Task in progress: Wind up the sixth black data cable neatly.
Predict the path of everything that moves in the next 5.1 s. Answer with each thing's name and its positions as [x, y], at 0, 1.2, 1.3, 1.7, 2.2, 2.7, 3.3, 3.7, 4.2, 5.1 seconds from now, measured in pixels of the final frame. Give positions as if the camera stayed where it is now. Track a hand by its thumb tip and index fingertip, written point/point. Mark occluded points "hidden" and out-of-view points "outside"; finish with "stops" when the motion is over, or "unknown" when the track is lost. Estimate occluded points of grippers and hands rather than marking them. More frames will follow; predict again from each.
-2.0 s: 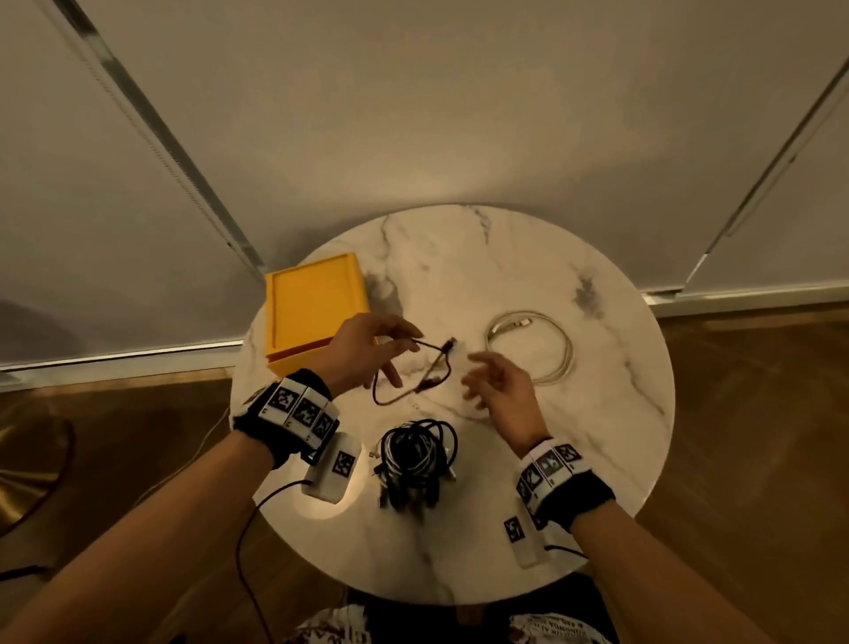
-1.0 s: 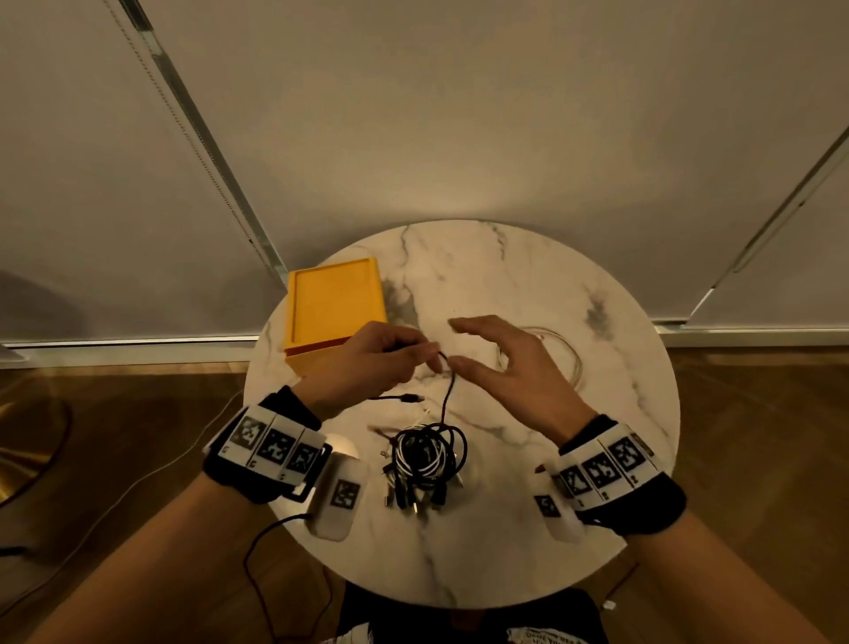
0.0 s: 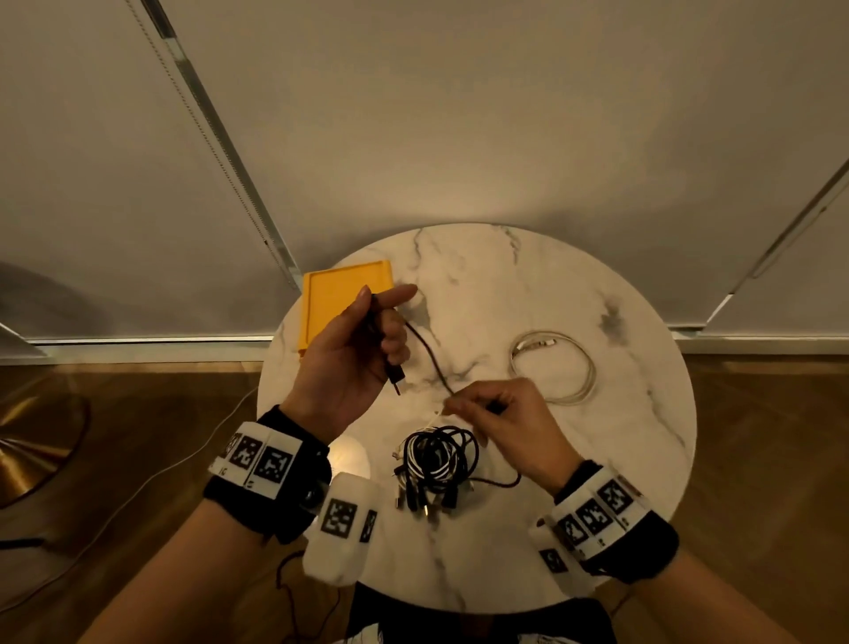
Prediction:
black data cable: [431, 361] [433, 430] [425, 445] [455, 471] [401, 414] [394, 407] [415, 460] [411, 422] [395, 401] [424, 454]
left hand: [372, 295]/[418, 298] [435, 416]/[484, 422] [430, 415]/[481, 413] [474, 466]/[513, 480] [400, 391]/[419, 358] [396, 397]/[412, 371] [426, 443]/[454, 442] [401, 381]/[439, 370] [392, 375]/[416, 337] [413, 442]/[417, 491]
right hand: [450, 401]/[445, 413] [443, 430]/[432, 433] [444, 429]/[427, 422] [442, 408]/[434, 405] [419, 456]/[400, 448] [427, 483]/[405, 451] [434, 429]/[416, 386] [442, 392]/[422, 436] [419, 443]/[410, 479] [427, 467]/[406, 437]

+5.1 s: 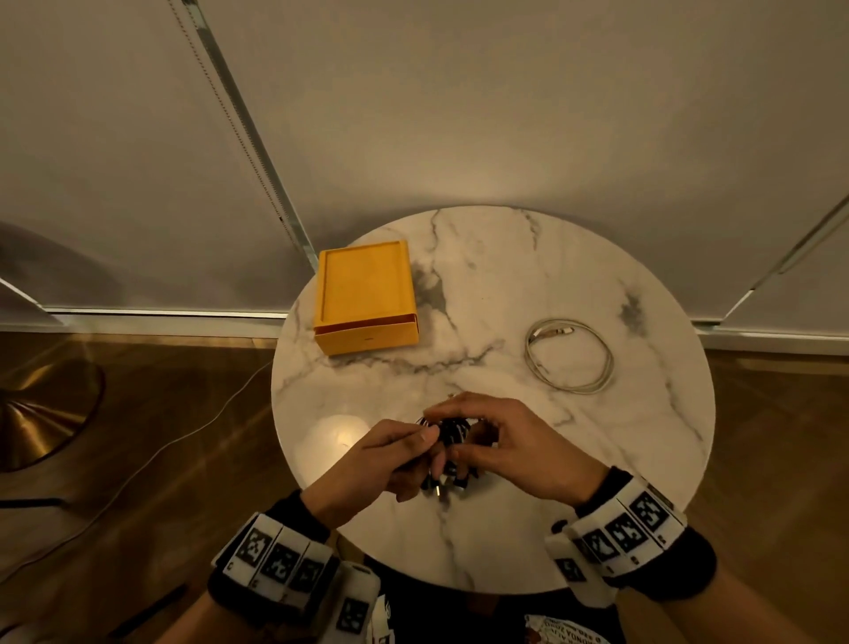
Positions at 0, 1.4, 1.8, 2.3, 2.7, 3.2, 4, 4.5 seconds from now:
black data cable: [444, 436] [451, 416] [450, 432] [441, 436] [440, 432] [435, 441] [447, 429] [444, 461]
left hand: [434, 423]/[437, 472] [438, 396]/[449, 397] [444, 407]/[449, 419] [430, 399]/[442, 406] [424, 402]/[436, 389] [432, 404]/[436, 401] [445, 398]/[453, 394] [446, 434]/[450, 428]
right hand: [446, 448]/[426, 418] [465, 421]/[458, 410] [463, 410]/[457, 408] [450, 426]/[429, 446] [455, 435]/[439, 437] [450, 453]/[443, 449] [462, 424]/[440, 420] [447, 463]/[445, 466]

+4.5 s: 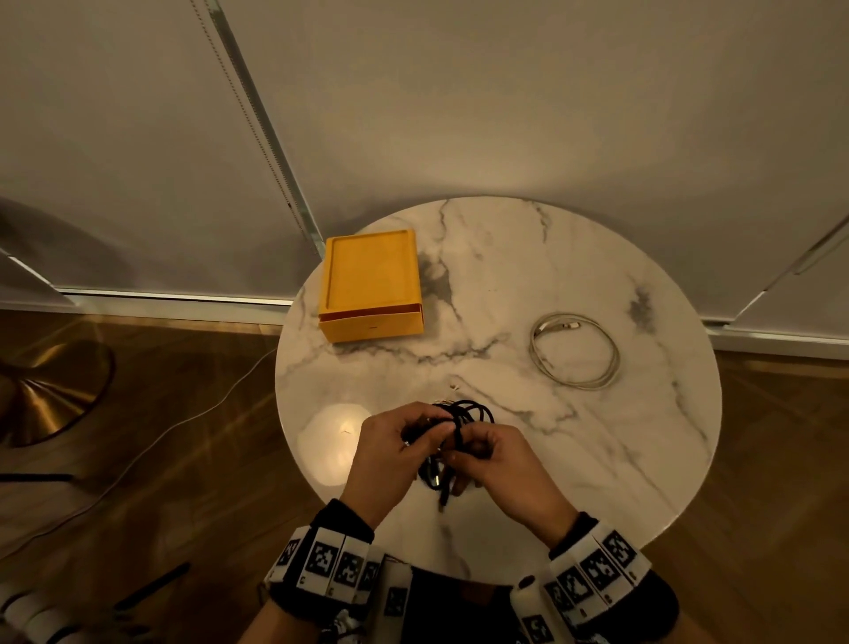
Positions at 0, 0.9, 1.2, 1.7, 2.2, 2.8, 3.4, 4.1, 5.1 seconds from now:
black data cable: [444, 451] [378, 466] [427, 422] [441, 414] [433, 382] [438, 390] [435, 404] [435, 387] [462, 402]
left hand: [447, 424]/[451, 418] [375, 446]/[375, 450] [430, 411]/[430, 412] [442, 400]/[438, 397] [433, 365]/[439, 355] [419, 380]/[445, 352] [423, 372]/[435, 373] [432, 360]/[437, 356] [445, 386]/[456, 383]
right hand: [447, 453]/[445, 456] [470, 477]/[465, 485] [482, 445]/[476, 460] [459, 428]/[458, 433] [446, 385]/[439, 397] [435, 387]/[432, 409] [459, 408]/[451, 416] [455, 385]/[433, 385] [463, 405]/[457, 420]

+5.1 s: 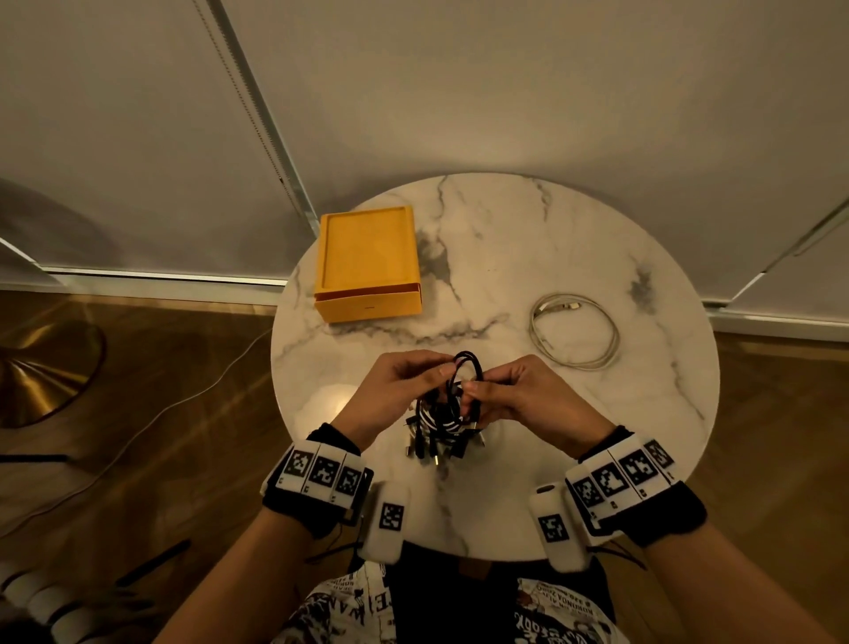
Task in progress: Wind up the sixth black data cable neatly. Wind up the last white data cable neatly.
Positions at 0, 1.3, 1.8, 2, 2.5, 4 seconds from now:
black data cable: [463, 382] [460, 397] [457, 406] [461, 409] [454, 400] [460, 406]
white data cable: [573, 331] [573, 331] [573, 331] [573, 331] [573, 331] [551, 340]
left hand: [446, 366]/[457, 363] [457, 399]/[449, 397] [447, 395]/[442, 391] [450, 406]/[441, 416] [449, 397]/[440, 396] [524, 322]/[528, 290]
right hand: [465, 385]/[459, 401] [460, 399]/[460, 409] [461, 406]/[461, 411] [468, 412]/[473, 403] [463, 401]/[470, 404] [564, 296]/[560, 300]

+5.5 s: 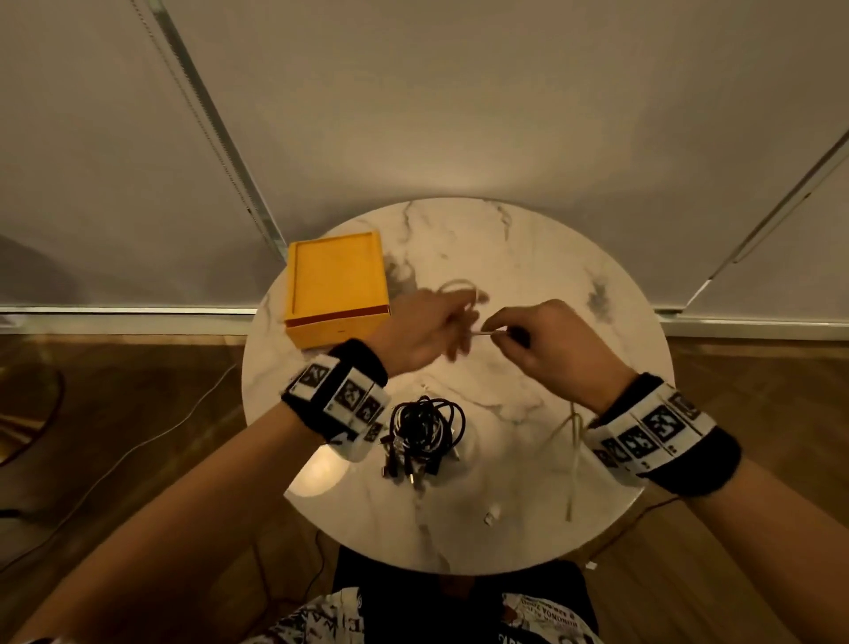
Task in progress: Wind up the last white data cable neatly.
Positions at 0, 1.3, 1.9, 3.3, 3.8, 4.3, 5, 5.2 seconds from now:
white data cable: [480, 332] [420, 316] [426, 341] [461, 334] [417, 427] [410, 398] [392, 455] [392, 460]
left hand: [469, 310]/[485, 308] [435, 321]/[432, 314] [426, 327]/[404, 340] [486, 351]/[487, 355] [430, 406]/[428, 453] [395, 350]/[446, 343] [406, 465]/[371, 472] [389, 458]/[371, 490]
right hand: [496, 338]/[481, 330] [446, 386]/[431, 366] [508, 416]/[513, 429] [457, 396]/[453, 402] [477, 379]/[477, 382] [413, 428]/[404, 431] [436, 485]/[420, 476] [430, 440]/[416, 433]

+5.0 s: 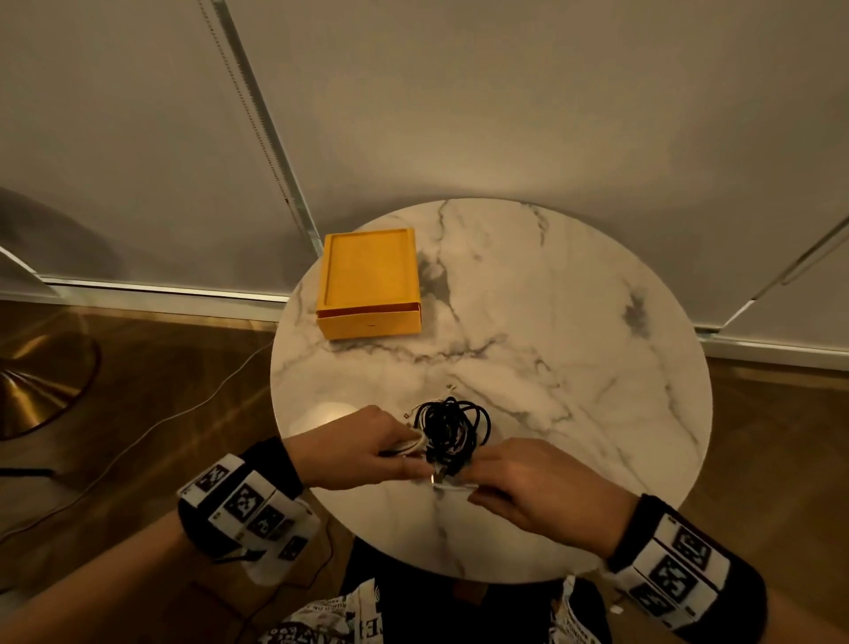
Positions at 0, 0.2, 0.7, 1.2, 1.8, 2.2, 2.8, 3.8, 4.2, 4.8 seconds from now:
white data cable: [419, 454] [420, 460] [423, 417] [426, 419] [441, 411] [443, 424] [443, 416] [439, 437] [441, 473] [448, 418]
left hand: [435, 466]/[398, 470] [421, 458]/[401, 489] [406, 369]/[419, 410] [415, 359]/[413, 388] [436, 354]/[431, 382] [455, 391]/[441, 397] [425, 408]/[432, 411] [427, 406]/[435, 408] [433, 442]/[446, 435] [437, 403]/[430, 406]
right hand: [465, 490]/[447, 479] [462, 443]/[447, 434] [458, 390]/[450, 391] [429, 434]/[432, 400] [447, 412]/[436, 392] [467, 407]/[447, 396] [473, 406]/[455, 414] [462, 412]/[454, 426] [458, 463]/[455, 463] [460, 421]/[466, 413]

